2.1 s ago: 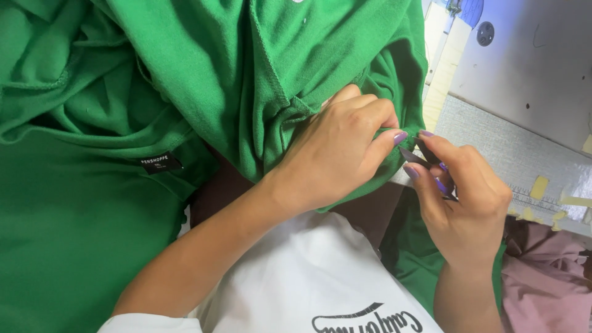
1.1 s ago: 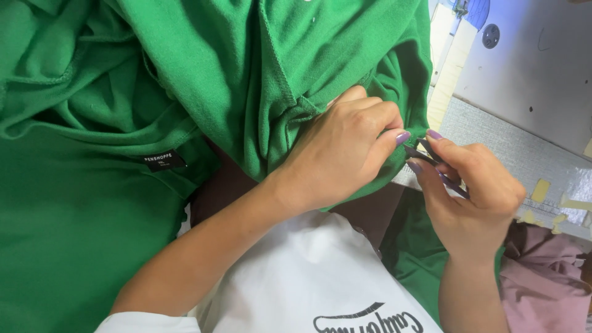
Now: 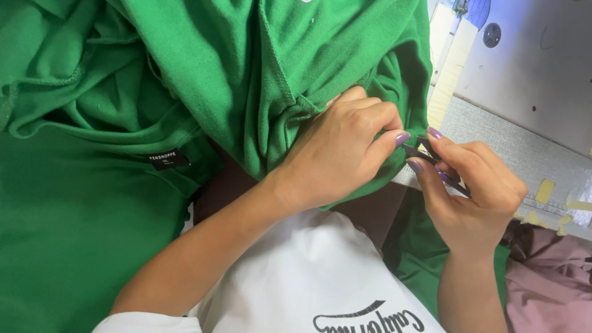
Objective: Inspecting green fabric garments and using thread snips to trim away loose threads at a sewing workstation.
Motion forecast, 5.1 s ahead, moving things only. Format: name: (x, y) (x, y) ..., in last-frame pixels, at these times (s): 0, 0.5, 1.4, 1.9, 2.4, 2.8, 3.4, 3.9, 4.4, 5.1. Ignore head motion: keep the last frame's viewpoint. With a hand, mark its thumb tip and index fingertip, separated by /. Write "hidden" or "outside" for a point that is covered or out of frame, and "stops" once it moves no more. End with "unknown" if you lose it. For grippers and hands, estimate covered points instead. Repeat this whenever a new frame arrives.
black thread snips: (438, 166) (432, 168) (460, 162) (437, 171) (439, 168) (440, 167) (440, 165) (445, 168) (441, 170) (439, 166)
right hand: (418, 153)/(431, 145) (409, 157)/(435, 152) (443, 157)/(461, 143) (419, 163)/(432, 153) (422, 159)/(436, 152) (417, 157)/(435, 151) (418, 152)/(438, 148) (419, 157)/(440, 151) (422, 159)/(437, 151) (415, 154)/(436, 154)

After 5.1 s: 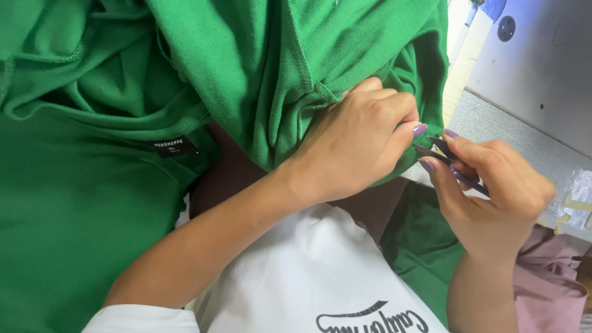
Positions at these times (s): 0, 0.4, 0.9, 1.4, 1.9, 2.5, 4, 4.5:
green garment: (302, 67) (304, 65) (307, 64) (305, 63) (296, 65) (292, 63) (341, 1) (308, 28)
black thread snips: (452, 163) (450, 162) (425, 181) (439, 155) (489, 153) (459, 170) (461, 228) (524, 174)
left hand: (420, 126)/(396, 134) (420, 127)/(398, 133) (416, 118)/(397, 134) (421, 119)/(393, 133) (420, 160)/(392, 161) (383, 166)/(383, 164) (442, 179)/(385, 175) (422, 184)/(420, 155)
right hand: (427, 150)/(450, 150) (420, 151)/(449, 148) (441, 140)/(423, 142) (457, 150)/(453, 134) (465, 125)/(454, 137) (442, 141)/(431, 149) (438, 197)/(427, 175) (493, 147)/(479, 134)

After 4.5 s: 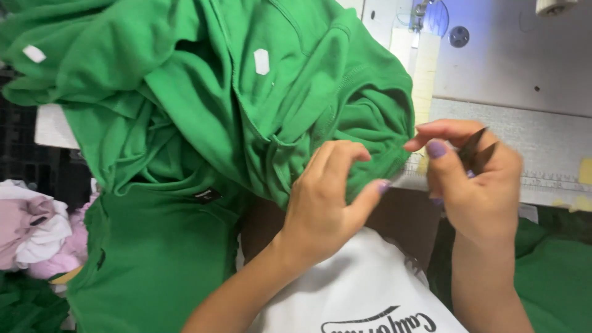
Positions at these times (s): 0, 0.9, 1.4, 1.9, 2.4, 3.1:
green garment: (259, 97) (246, 96) (245, 99) (249, 100) stops
black thread snips: (470, 157) (436, 190) (413, 174) (404, 169) (441, 174) (454, 187)
left hand: (379, 183)/(365, 161) (348, 164)/(326, 134) (339, 165)/(334, 155) (340, 170)/(355, 154) (339, 176)/(351, 158) (341, 179)/(355, 160)
right hand: (432, 140)/(424, 132) (386, 188)/(407, 169) (389, 192)/(400, 126) (397, 178)/(387, 141) (407, 187)/(418, 140) (419, 157)/(421, 167)

